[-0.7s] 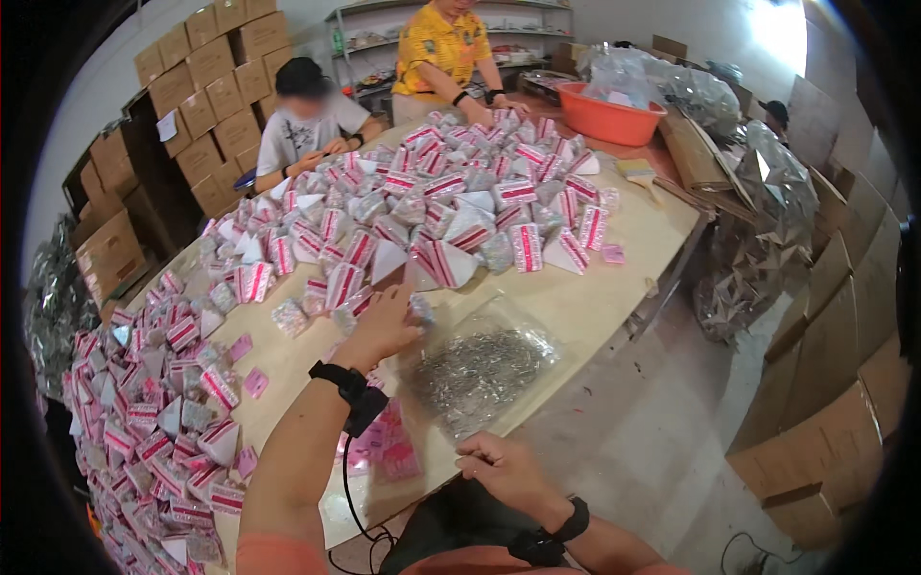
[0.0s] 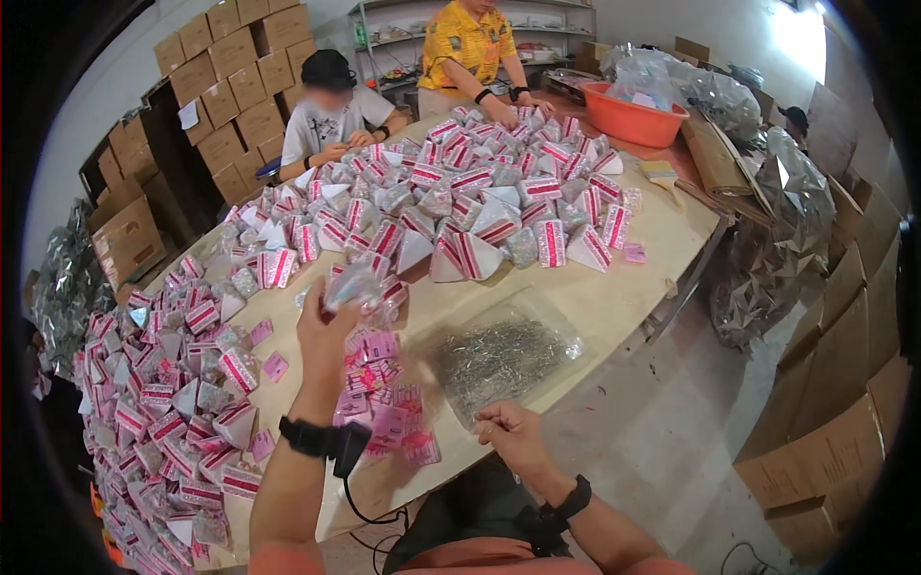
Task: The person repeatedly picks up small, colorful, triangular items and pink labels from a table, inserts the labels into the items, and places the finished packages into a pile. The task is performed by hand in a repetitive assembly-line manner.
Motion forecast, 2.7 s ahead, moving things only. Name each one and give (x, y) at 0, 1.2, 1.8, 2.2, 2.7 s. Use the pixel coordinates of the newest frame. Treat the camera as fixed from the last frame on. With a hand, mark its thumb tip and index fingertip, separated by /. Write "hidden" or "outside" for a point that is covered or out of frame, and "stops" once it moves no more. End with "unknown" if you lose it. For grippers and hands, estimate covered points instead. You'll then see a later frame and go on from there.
triangular cake-slice toy with colorful sprinkles: (353, 289) (270, 464) (269, 467) (270, 471) (277, 469)
left hand: (355, 307)/(339, 282) (291, 482)/(263, 451) (287, 485)/(257, 454) (297, 487)/(252, 460) (311, 486)/(256, 459)
right hand: (478, 424)/(476, 420) (305, 484)/(298, 470) (306, 483)/(299, 475) (308, 482)/(305, 475) (315, 472)/(312, 468)

